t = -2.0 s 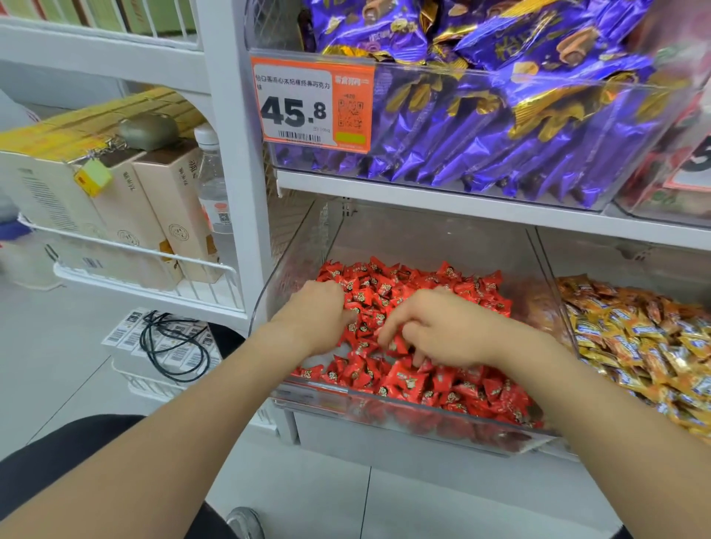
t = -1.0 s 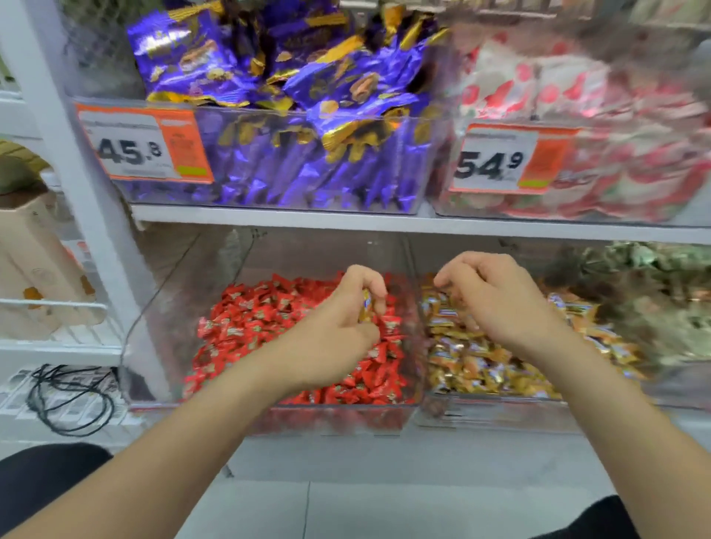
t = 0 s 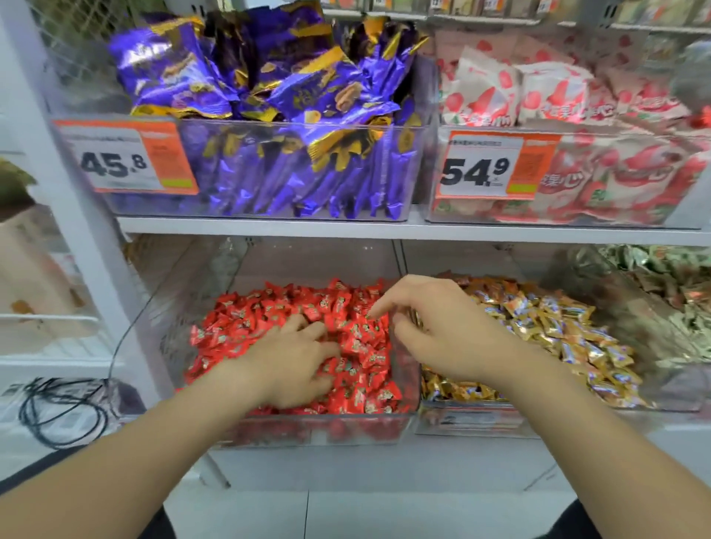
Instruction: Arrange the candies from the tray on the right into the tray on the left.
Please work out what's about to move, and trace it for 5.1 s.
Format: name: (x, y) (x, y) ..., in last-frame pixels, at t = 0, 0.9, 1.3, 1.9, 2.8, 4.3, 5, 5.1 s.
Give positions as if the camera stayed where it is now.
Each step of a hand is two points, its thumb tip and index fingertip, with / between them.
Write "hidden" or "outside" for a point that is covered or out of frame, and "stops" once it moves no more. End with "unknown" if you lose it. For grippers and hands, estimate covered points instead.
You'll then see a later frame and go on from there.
small bunch of gold-wrapped candies: hidden hidden hidden hidden (262, 339) (343, 314) hidden hidden
handful of red candies: hidden hidden (319, 360) (289, 344) hidden hidden hidden hidden
left hand: (335, 378)/(334, 358) (283, 358)/(276, 342) (298, 390)/(300, 358) (275, 378)/(271, 356) (280, 352)/(273, 347) (264, 387)/(267, 367) (252, 375)/(267, 333) (272, 377)/(288, 352)
right hand: (402, 317)/(371, 318) (348, 364)/(353, 316) (333, 391)/(345, 331) (302, 331)/(303, 315) (339, 362)/(325, 360) (331, 320)/(327, 333) (315, 342)/(315, 310) (317, 349)/(318, 301)

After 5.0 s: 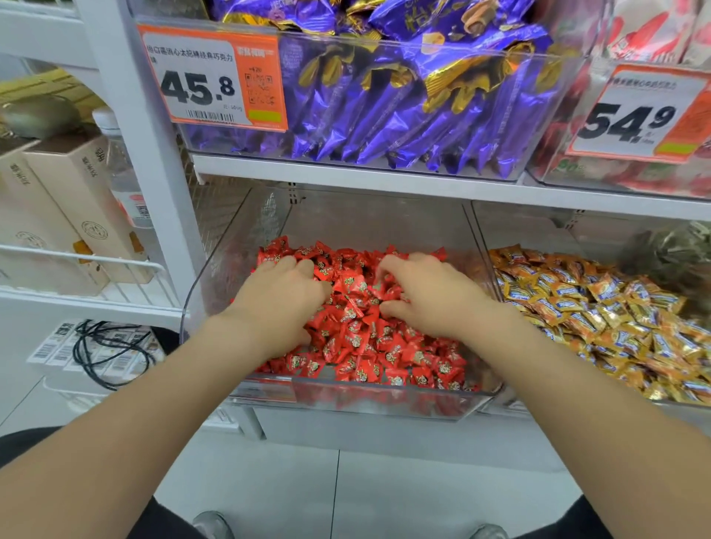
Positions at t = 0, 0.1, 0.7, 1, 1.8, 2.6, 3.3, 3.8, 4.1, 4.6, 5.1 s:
small bunch of gold-wrapped candies: hidden hidden hidden (509, 239) (520, 255) (520, 259) hidden hidden hidden (514, 246) (524, 249)
left hand: (311, 337)/(326, 296) (334, 341)/(350, 317) (373, 343)/(377, 327) (437, 333)/(430, 333) (373, 282)/(389, 275) (413, 316)/(408, 305) (412, 251)/(401, 267) (409, 272)/(417, 279) (397, 297)/(399, 301) (411, 246)/(399, 269) (423, 258)/(411, 256)
right hand: (378, 308)/(378, 275) (384, 316)/(384, 266) (456, 263)/(438, 262) (498, 238)/(479, 239) (506, 250)/(494, 254) (504, 259)/(491, 259) (477, 250)/(441, 236) (433, 297)/(419, 288) (427, 307)/(415, 300) (494, 237)/(488, 256) (504, 235)/(482, 238)

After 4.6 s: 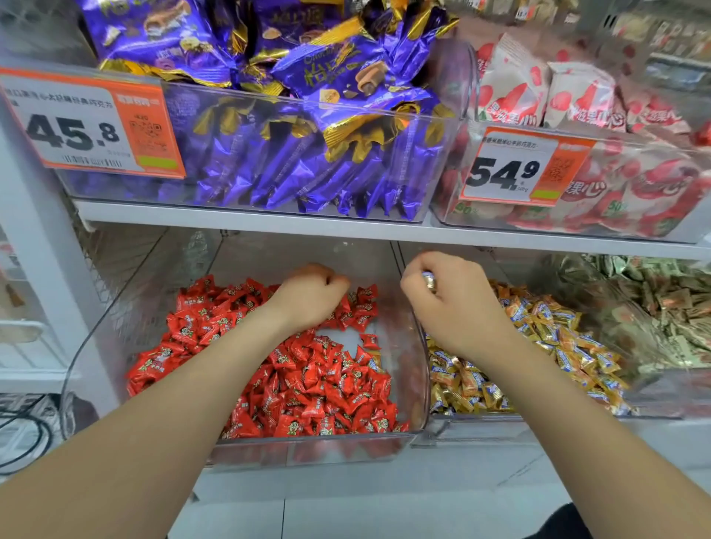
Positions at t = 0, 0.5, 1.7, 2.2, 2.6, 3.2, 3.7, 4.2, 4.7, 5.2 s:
gold-wrapped candy: hidden hidden (359, 298) (472, 316) hidden hidden hidden hidden hidden hidden
left hand: (340, 281)/(330, 304) (355, 290)/(344, 288) (380, 288)/(366, 309) (509, 320)/(491, 314) (523, 323)/(512, 316) (363, 333)/(358, 309) (325, 423)/(308, 387) (272, 413)/(262, 343) (270, 363)/(233, 365) (273, 381)/(259, 297)
right hand: (411, 272)/(407, 291) (423, 268)/(403, 271) (427, 273)/(415, 280) (502, 282)/(508, 328) (549, 303)/(519, 288) (408, 285)/(407, 295) (405, 306)/(390, 310) (362, 390)/(338, 381) (287, 378)/(276, 346) (350, 384)/(329, 402)

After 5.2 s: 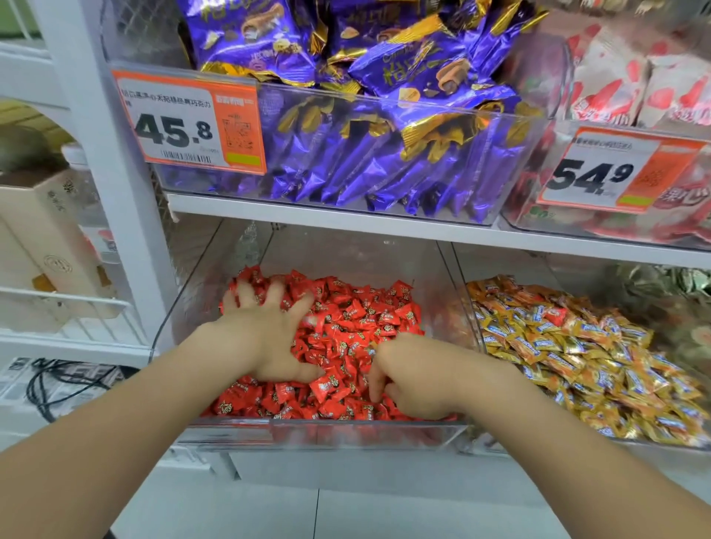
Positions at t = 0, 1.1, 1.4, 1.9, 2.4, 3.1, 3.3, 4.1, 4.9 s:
gold-wrapped candy: hidden hidden (380, 295) (427, 302) hidden hidden hidden hidden hidden
handful of red candies: hidden hidden hidden hidden hidden hidden hidden (337, 382) (331, 302)
left hand: (323, 374)/(312, 291) (332, 327)/(332, 296) (347, 342)/(338, 307) (399, 389)/(420, 347) (373, 363)/(334, 325) (439, 383)/(433, 359) (455, 385)/(440, 371) (342, 411)/(287, 352) (307, 320)/(303, 302)
right hand: (400, 385)/(377, 400) (381, 350)/(374, 336) (376, 295)/(383, 299) (427, 312)/(426, 304) (481, 340)/(453, 329) (555, 324)/(545, 294) (560, 329)/(560, 303) (355, 360)/(364, 348) (361, 332)/(369, 293)

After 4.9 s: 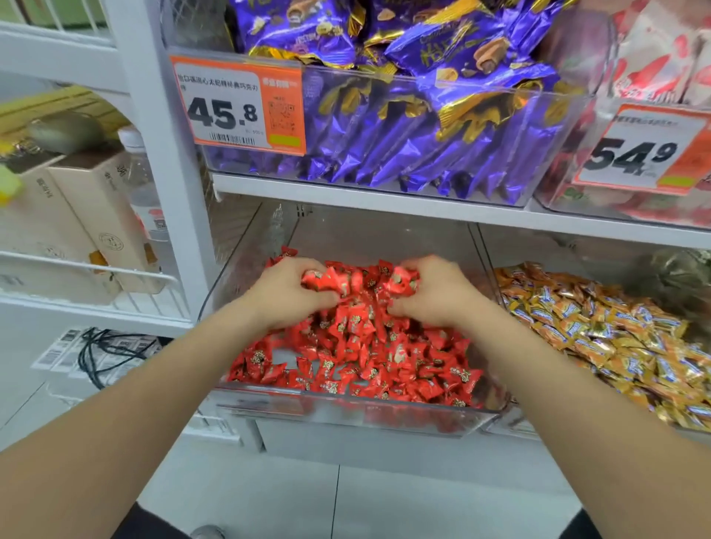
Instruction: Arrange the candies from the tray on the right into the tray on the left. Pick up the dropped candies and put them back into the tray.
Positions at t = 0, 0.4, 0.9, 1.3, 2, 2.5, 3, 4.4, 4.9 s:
handful of red candies: hidden hidden (352, 366) (362, 308) hidden hidden hidden hidden hidden
left hand: (335, 300)/(331, 283) (299, 357)/(277, 321) (308, 405)/(290, 368) (344, 306)/(333, 290) (339, 340)/(328, 307) (366, 379)/(357, 357) outside outside/(400, 527) (243, 355)/(281, 364)
right hand: (387, 313)/(395, 276) (398, 317)/(395, 307) (397, 407)/(405, 363) (380, 315)/(390, 277) (376, 329)/(367, 291) (403, 395)/(392, 378) outside (437, 538)/outside (387, 374)/(401, 375)

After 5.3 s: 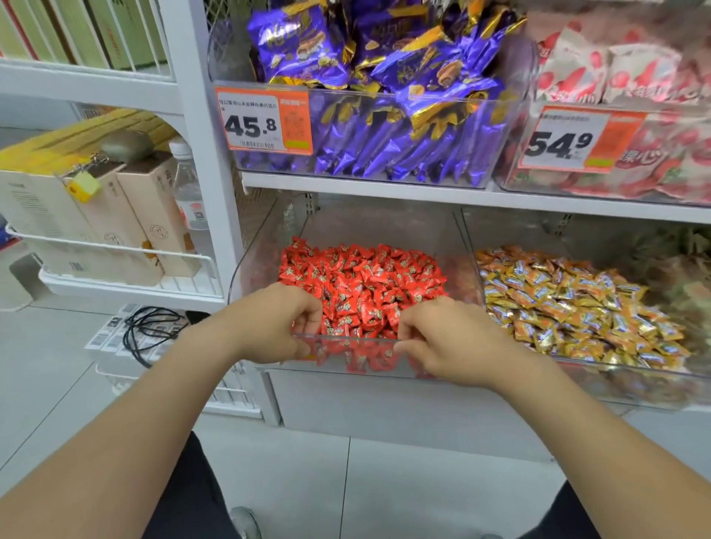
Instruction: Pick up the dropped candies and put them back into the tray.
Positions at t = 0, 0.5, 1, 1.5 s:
clear tray of red candies: (355, 289) (361, 270) (378, 274) (378, 274)
clear tray of gold candies: (580, 302) (580, 302) (547, 307) (543, 282)
left hand: (306, 353)/(306, 336) (322, 309)/(335, 301) (473, 365)/(496, 353) (467, 319)/(485, 311)
right hand: (394, 345)/(412, 345) (407, 312)/(407, 315) (608, 377)/(612, 368) (592, 317)/(591, 327)

